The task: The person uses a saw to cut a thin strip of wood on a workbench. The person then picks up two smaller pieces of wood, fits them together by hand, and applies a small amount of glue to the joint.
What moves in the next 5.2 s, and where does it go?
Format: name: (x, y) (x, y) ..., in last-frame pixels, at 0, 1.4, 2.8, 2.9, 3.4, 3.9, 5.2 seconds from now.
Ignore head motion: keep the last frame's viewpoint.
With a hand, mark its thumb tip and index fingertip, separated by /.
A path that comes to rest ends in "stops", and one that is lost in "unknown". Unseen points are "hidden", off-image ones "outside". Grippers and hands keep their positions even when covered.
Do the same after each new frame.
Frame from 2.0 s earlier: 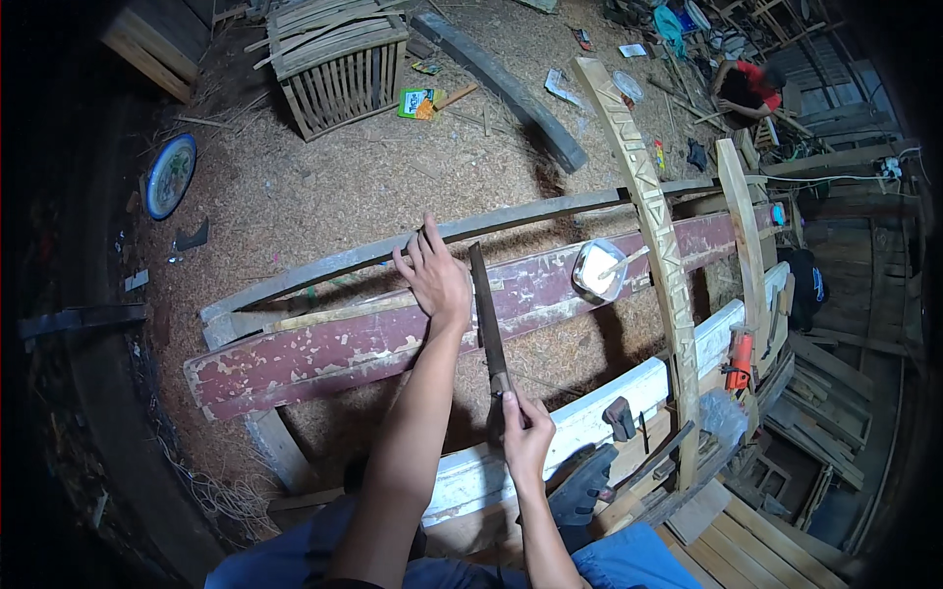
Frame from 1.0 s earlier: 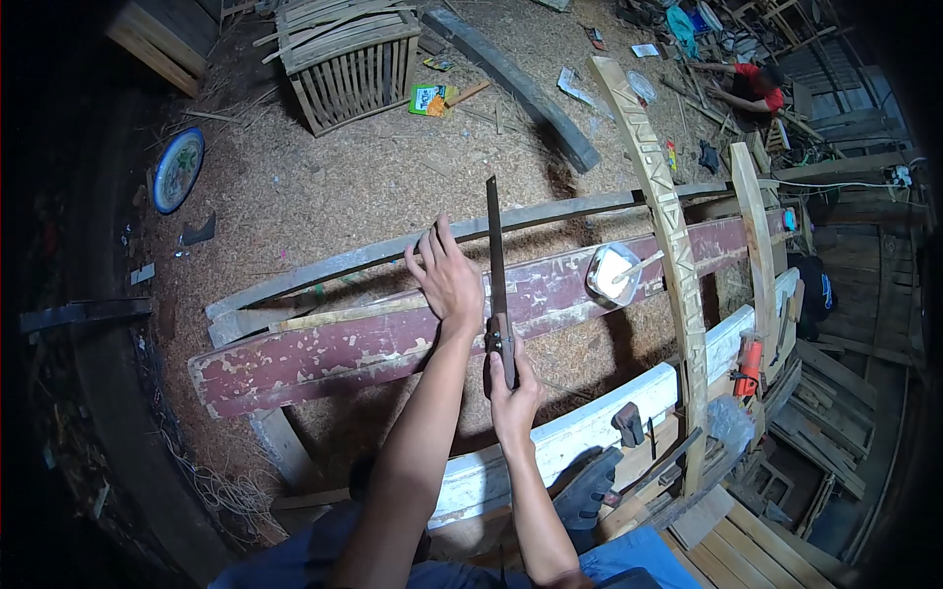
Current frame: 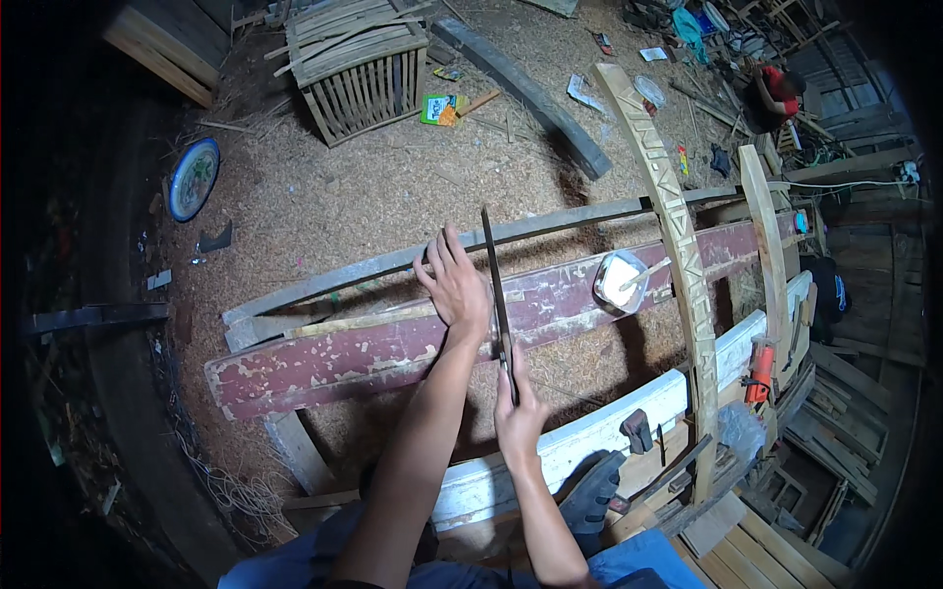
hand saw: (500, 309) (499, 328) (498, 315) (505, 340) (501, 303) (515, 343) (533, 269)
left hand: (464, 264)/(445, 219) (463, 253)/(444, 228) (464, 266)/(447, 223) (468, 268)/(452, 223) (469, 269)/(449, 225) (469, 267)/(449, 224) (469, 319)/(465, 316)
right hand: (506, 379)/(518, 350) (506, 385)/(521, 356) (497, 390)/(512, 363) (503, 403)/(519, 377) (505, 376)/(520, 349) (516, 398)/(536, 373) (519, 332)/(542, 310)

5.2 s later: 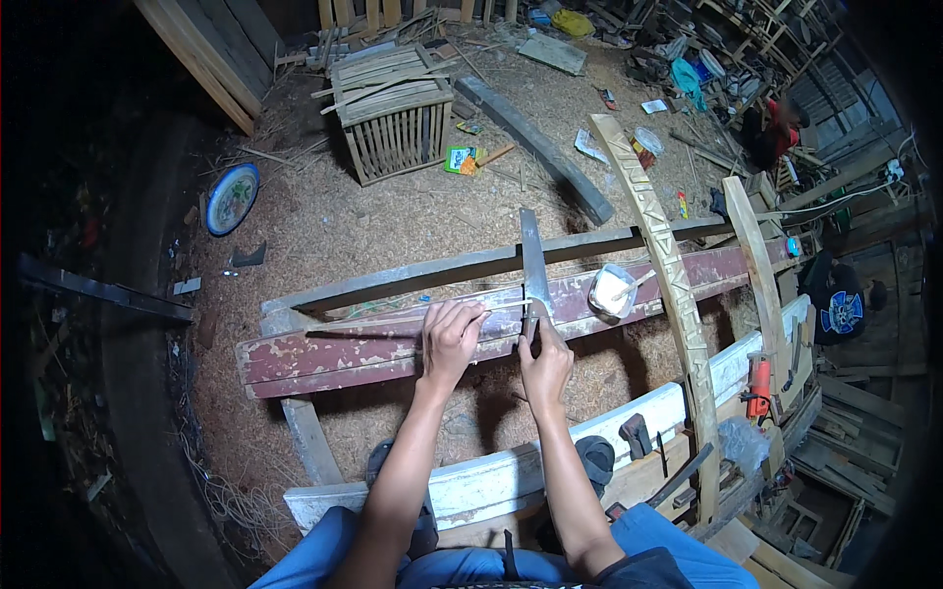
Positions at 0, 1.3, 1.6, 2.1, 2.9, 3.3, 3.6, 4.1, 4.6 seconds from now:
hand saw: (536, 283) (702, 270) stops
long thin wood strip: (415, 314) (318, 297) (315, 309) (315, 344) (324, 288) (316, 305) (319, 312) (327, 355) (328, 343)
left hand: (481, 312)/(478, 309) (545, 280)/(578, 252) (529, 285)/(574, 257) (517, 306)/(558, 275) (520, 304)/(560, 268) (519, 301)/(547, 264) (531, 301)/(541, 279) (538, 308)/(549, 282) (543, 298)/(545, 263)
right hand: (524, 334)/(543, 315) (595, 276)/(619, 254) (591, 274)/(611, 261) (575, 283)/(597, 273) (593, 288)/(584, 270) (561, 294)/(574, 251) (571, 289)/(585, 269) (583, 287)/(591, 279) (581, 274)/(584, 267)

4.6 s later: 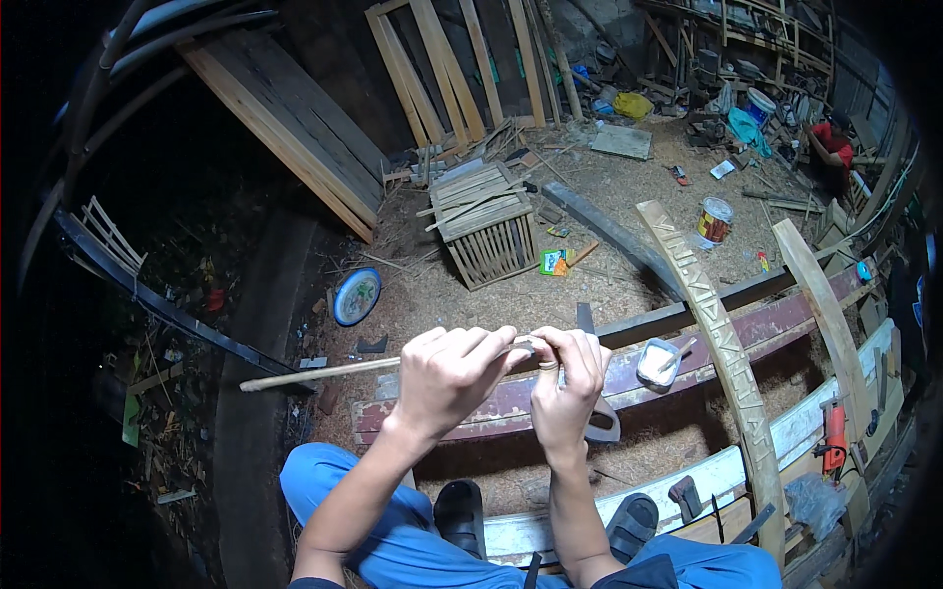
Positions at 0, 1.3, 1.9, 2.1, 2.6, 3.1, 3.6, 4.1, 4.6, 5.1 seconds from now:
long thin wood strip: (392, 364) (380, 353) (400, 383) (400, 377) (395, 371) (410, 366) (415, 360) (497, 349) (588, 311) (662, 308)
short cut wood piece: hidden hidden hidden hidden hidden (546, 330) (558, 329) (559, 326) (618, 319) (687, 314)
left hand: (510, 352)/(505, 331) (500, 356)/(503, 340) (519, 351)/(520, 331) (518, 350)/(521, 330) (512, 347)/(513, 328) (504, 338)/(513, 307) (502, 348)/(522, 312) (525, 343)/(525, 306) (596, 322)/(592, 292) (670, 314)/(660, 299)
right hand: (537, 337)/(539, 333) (540, 350)/(532, 336) (544, 344)/(548, 331) (547, 344)/(551, 331) (538, 342)/(530, 337) (554, 333)/(542, 314) (555, 334)/(556, 300) (540, 343)/(559, 300) (600, 330)/(625, 296) (678, 315)/(693, 292)

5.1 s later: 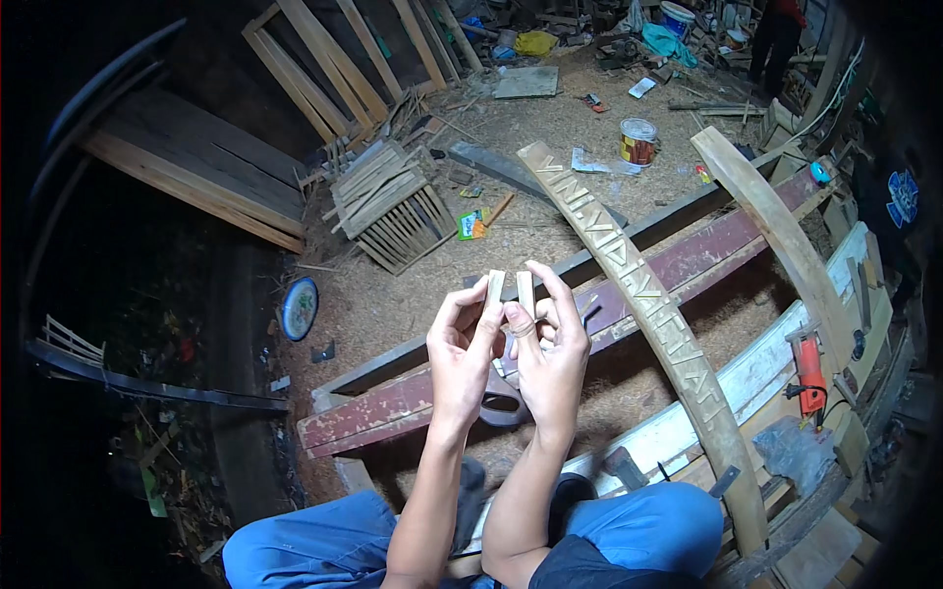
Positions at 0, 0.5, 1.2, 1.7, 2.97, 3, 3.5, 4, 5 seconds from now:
long thin wood strip: (492, 294) (517, 306) (646, 434) (664, 429) (693, 412) (693, 412) (693, 413) (688, 410) (679, 405)
short cut wood piece: (526, 294) (552, 315) (677, 454) (700, 463) (720, 422) stops
left hand: (500, 300)/(492, 282) (524, 318)/(520, 289) (671, 433)/(683, 417) (682, 436)/(690, 423) (694, 415)/(698, 404) (694, 414)/(698, 403) (693, 416)/(696, 404) (688, 413)/(690, 402) (679, 408)/(683, 397)
right hand: (511, 300)/(533, 263) (526, 323)/(565, 292) (663, 457)/(697, 444) (689, 463)/(717, 454) (715, 431)/(732, 417) (716, 430)/(732, 415) (717, 425)/(727, 411) (717, 423)/(725, 411) (718, 432)/(729, 419)

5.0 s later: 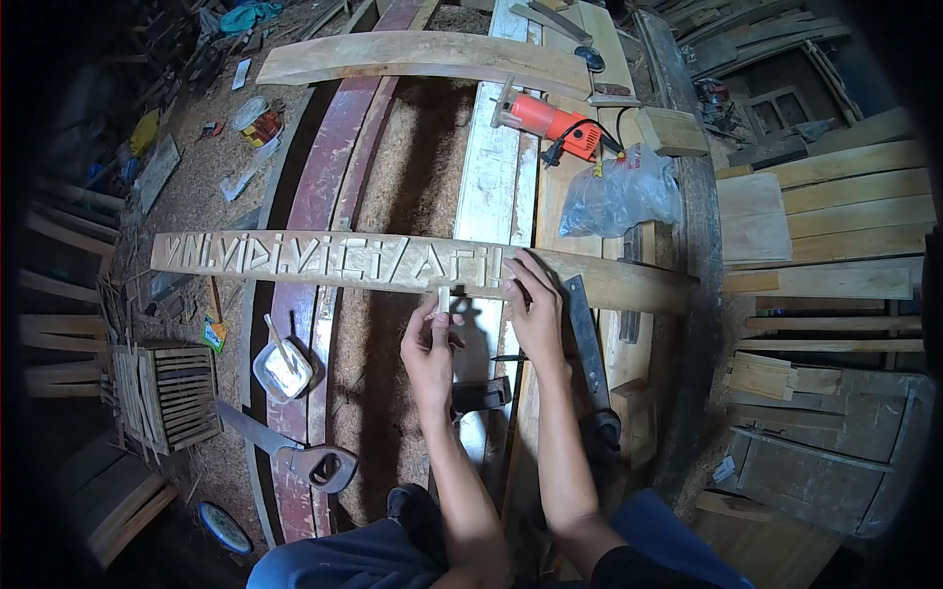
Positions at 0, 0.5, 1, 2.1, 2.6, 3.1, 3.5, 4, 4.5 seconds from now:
long thin wood strip: (443, 303) (443, 325) (450, 343) (444, 315) (450, 306) (454, 311) (447, 312) (474, 321) (459, 332)
left hand: (445, 308)/(441, 291) (445, 331)/(441, 313) (454, 344)/(454, 321) (449, 318)/(438, 303) (452, 309)/(451, 296) (455, 314)/(452, 299) (450, 318)/(449, 301) (473, 328)/(469, 309) (464, 332)/(462, 316)
right hand: (512, 278)/(509, 256) (492, 338)/(493, 316) (499, 341)/(502, 319) (505, 282)/(508, 261) (501, 279)/(499, 261) (498, 280)/(495, 263) (500, 281)/(494, 262) (497, 309)/(503, 308) (478, 311)/(467, 297)

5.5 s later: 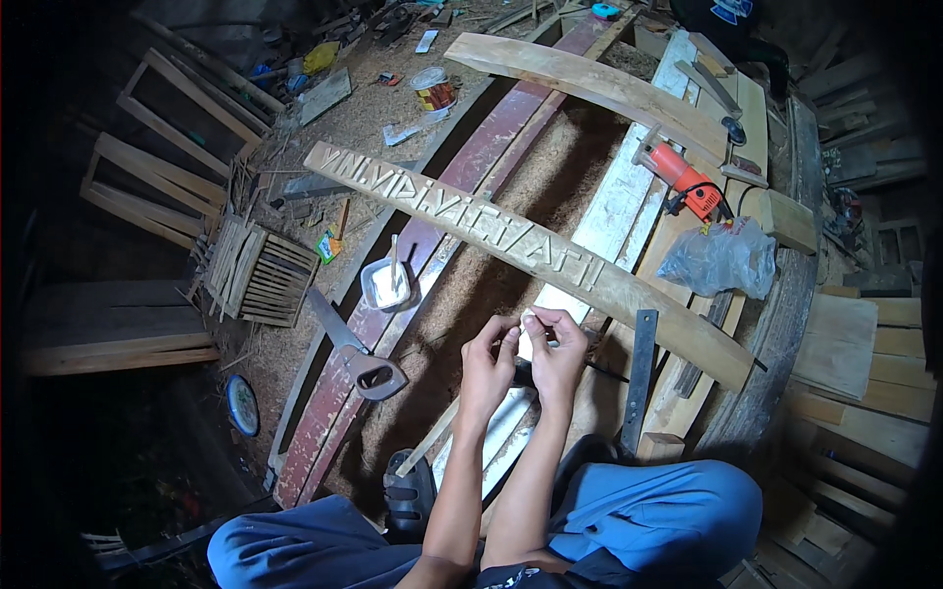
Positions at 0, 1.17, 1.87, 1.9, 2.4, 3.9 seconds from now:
long thin wood strip: (449, 415) (299, 405) (324, 415) (323, 416) (322, 414) (308, 410)
left hand: (515, 328)/(518, 318) (341, 369)/(336, 361) (355, 376)/(348, 370) (356, 376)/(348, 370) (362, 371)/(345, 365) (348, 346)/(344, 338)
right hand: (526, 312)/(529, 307) (350, 344)/(358, 340) (381, 383)/(387, 335) (380, 383)/(384, 335) (379, 378)/(381, 337) (394, 344)/(408, 319)

